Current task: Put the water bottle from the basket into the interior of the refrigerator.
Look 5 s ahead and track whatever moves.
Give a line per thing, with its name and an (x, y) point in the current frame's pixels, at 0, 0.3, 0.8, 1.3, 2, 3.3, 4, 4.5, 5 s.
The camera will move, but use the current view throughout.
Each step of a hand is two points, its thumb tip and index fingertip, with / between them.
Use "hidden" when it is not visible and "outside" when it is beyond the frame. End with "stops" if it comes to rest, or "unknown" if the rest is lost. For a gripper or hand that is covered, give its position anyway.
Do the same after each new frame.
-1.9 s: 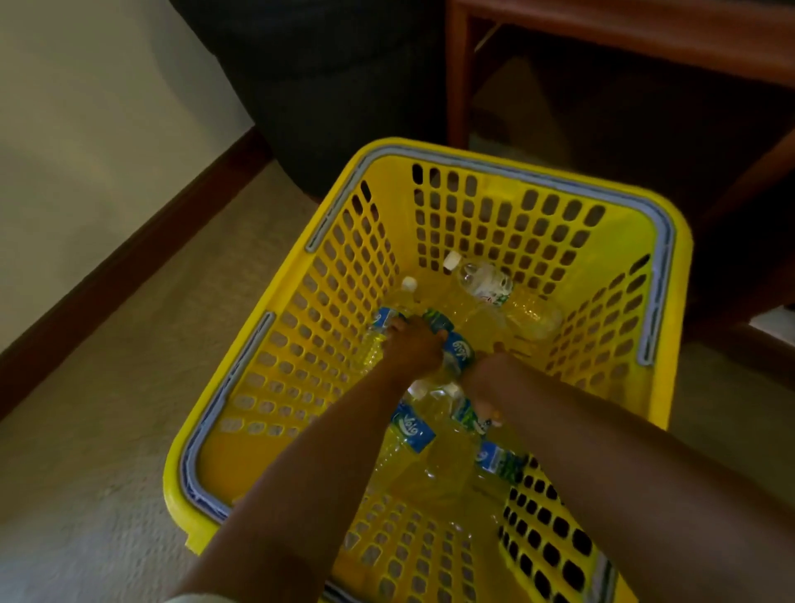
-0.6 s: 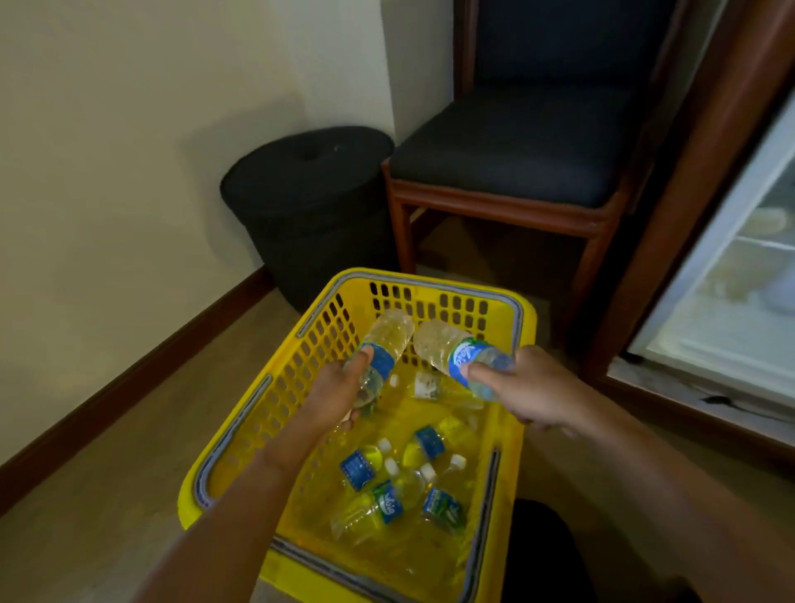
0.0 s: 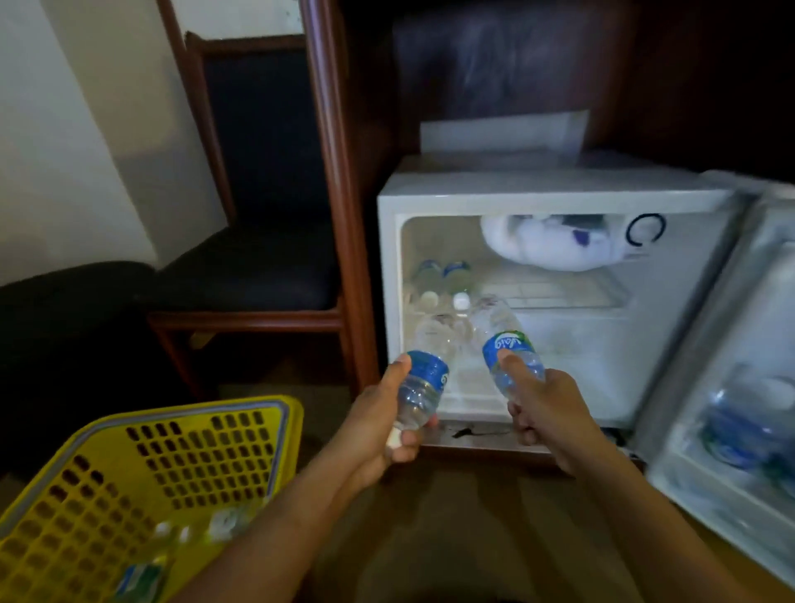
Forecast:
water bottle with blue label: (426, 370) (493, 318) (496, 291) (493, 286) (491, 279) hidden hidden hidden hidden
water bottle with blue-green label: (506, 346) (555, 312) (531, 287) (528, 286) (523, 283) hidden hidden hidden hidden
water bottle with blue-green label: hidden hidden hidden hidden hidden hidden outside outside (95, 503)
water bottle with white label: (230, 522) hidden hidden hidden hidden hidden (215, 500) (241, 510) (213, 437)
left hand: (411, 359)/(427, 392) (486, 302)/(499, 331) (499, 272)/(499, 297) (495, 290)/(491, 298) (498, 294)/(488, 285) (165, 538)/(156, 514) (103, 585)/(105, 556) outside (85, 502)/(83, 533)
right hand: (503, 352)/(502, 383) (552, 309)/(557, 336) (533, 277)/(537, 296) (534, 291)/(531, 293) (530, 290)/(545, 283) (188, 524)/(197, 515) (195, 506)/(184, 496) (217, 518)/(232, 509) (215, 439)/(230, 457)

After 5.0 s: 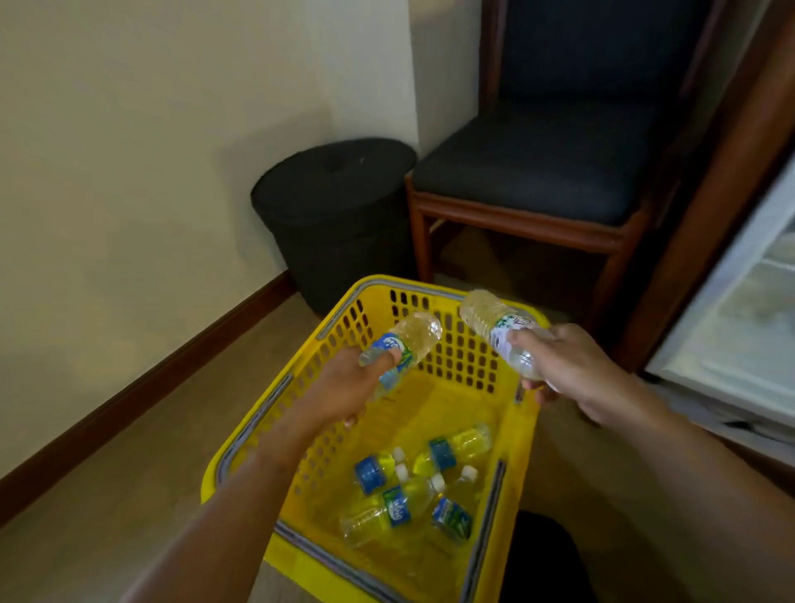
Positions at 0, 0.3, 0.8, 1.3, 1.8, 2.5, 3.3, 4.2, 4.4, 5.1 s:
water bottle with blue-green label: (400, 349) (580, 332) outside outside outside outside hidden hidden hidden hidden
water bottle with white label: (503, 332) (763, 348) outside outside outside outside hidden hidden hidden hidden
water bottle with blue label: (366, 476) hidden hidden hidden hidden hidden hidden (370, 481) (356, 470) (320, 479)
water bottle with blue-green label: (447, 451) hidden hidden hidden hidden hidden hidden (455, 441) (450, 440) (467, 439)
left hand: (401, 347)/(389, 368) (593, 336)/(576, 373) outside outside outside outside (559, 388)/(574, 385) (386, 477)/(391, 446) (378, 463)/(386, 422) (334, 476)/(340, 435)
right hand: (510, 335)/(515, 356) outside/(779, 384) outside outside outside outside (655, 383)/(641, 370) (419, 457)/(414, 448) (422, 452)/(407, 441) (465, 444)/(458, 421)

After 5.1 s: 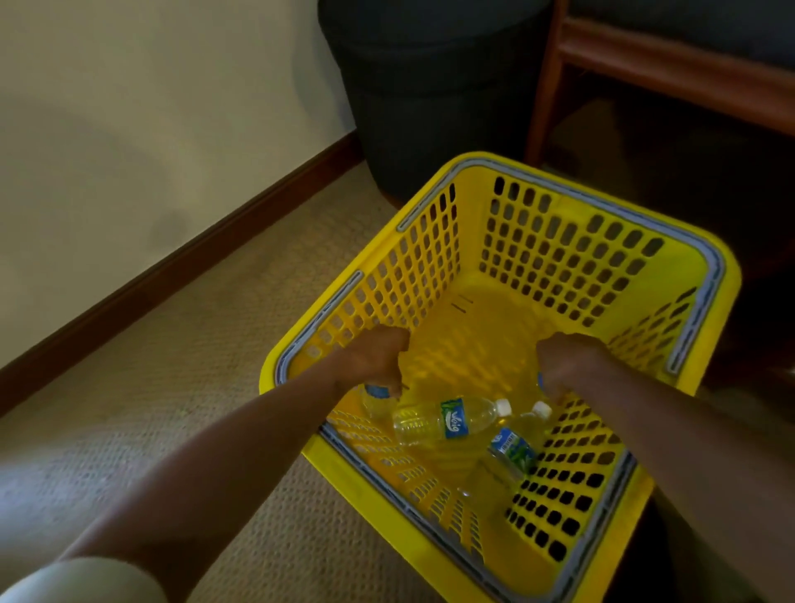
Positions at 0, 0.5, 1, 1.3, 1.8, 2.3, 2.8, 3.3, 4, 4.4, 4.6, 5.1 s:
water bottle with blue label: (379, 388) (411, 315) outside outside outside outside outside outside outside stops
water bottle with blue-green label: (549, 377) (564, 318) outside outside outside outside outside outside outside stops
left hand: (397, 391)/(405, 347) (425, 329)/(418, 281) outside outside outside outside outside outside outside (554, 376)/(556, 360) (468, 418)/(468, 387) (448, 439)/(453, 391)
right hand: (555, 390)/(549, 359) (573, 345)/(613, 304) unknown

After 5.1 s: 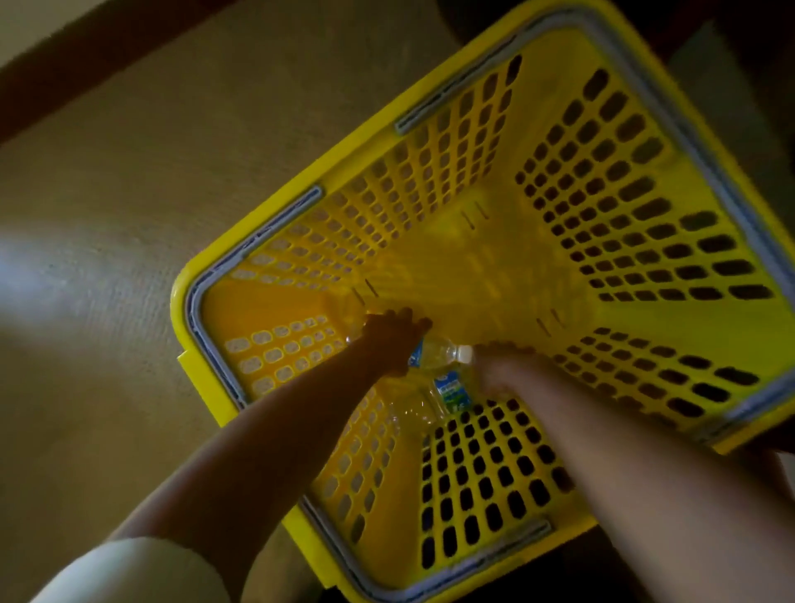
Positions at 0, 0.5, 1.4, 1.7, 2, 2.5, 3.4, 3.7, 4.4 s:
water bottle with blue-green label: (407, 351) (420, 316) outside outside outside outside outside outside outside
water bottle with blue-green label: (441, 397) (469, 349) outside outside outside outside outside outside outside
left hand: (396, 368)/(421, 318) (431, 345)/(420, 280) outside outside outside outside outside outside outside
right hand: (479, 387)/(479, 362) (485, 358)/(503, 355) unknown

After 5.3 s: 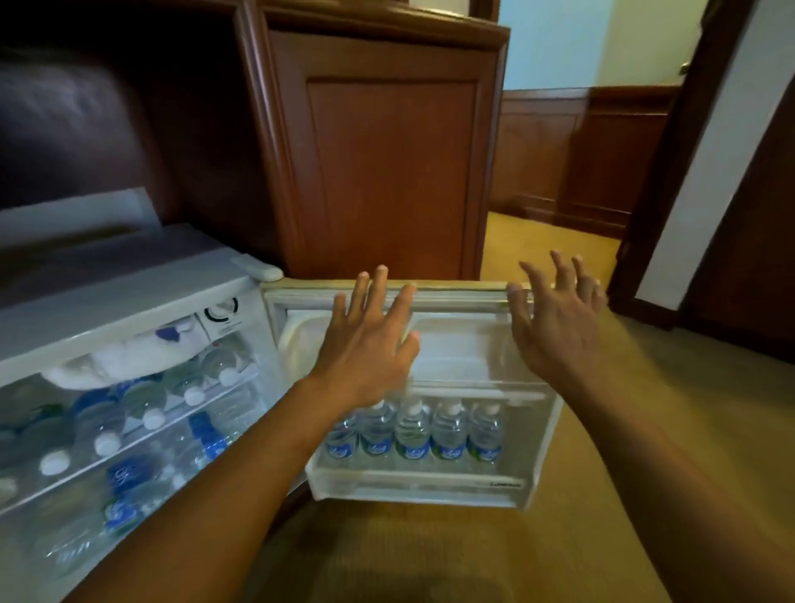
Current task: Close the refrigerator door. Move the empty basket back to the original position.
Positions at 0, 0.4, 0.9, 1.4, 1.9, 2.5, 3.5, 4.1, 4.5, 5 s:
mini refrigerator door: (422, 392) (408, 389) (417, 418) (383, 488) (231, 525) (188, 447) (178, 434) (115, 444) stops
left hand: (415, 328)/(408, 276) (459, 328)/(454, 278) (431, 363)/(446, 305) (315, 452)/(356, 373) outside outside outside outside unknown
right hand: (516, 285)/(525, 264) (542, 294)/(542, 282) (541, 347)/(548, 325) (434, 404)/(419, 420) (116, 487)/(69, 450) outside outside outside outside outside

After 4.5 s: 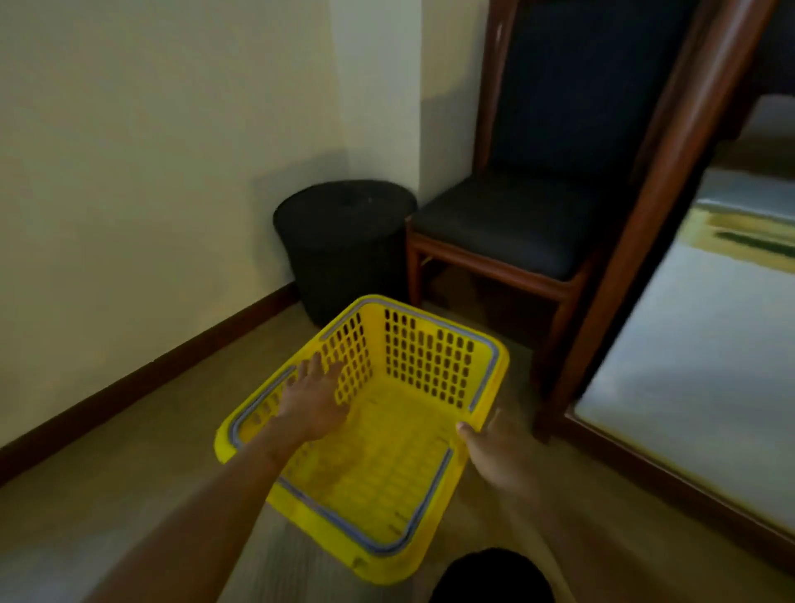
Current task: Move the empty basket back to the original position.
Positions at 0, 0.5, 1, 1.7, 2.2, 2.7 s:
yellow plastic basket: (370, 429) (378, 418) (400, 143) outside (528, 61) (532, 64)
left hand: (350, 405)/(338, 355) (270, 402)/(260, 389) (244, 150)/(203, 165) outside/(353, 10) (444, 66)/(425, 70) (455, 67)/(438, 74)
right hand: (459, 421)/(487, 421) (455, 455)/(470, 451) (574, 176)/(597, 171) (606, 12)/(623, 9) (619, 70)/(643, 89) (624, 74)/(657, 78)

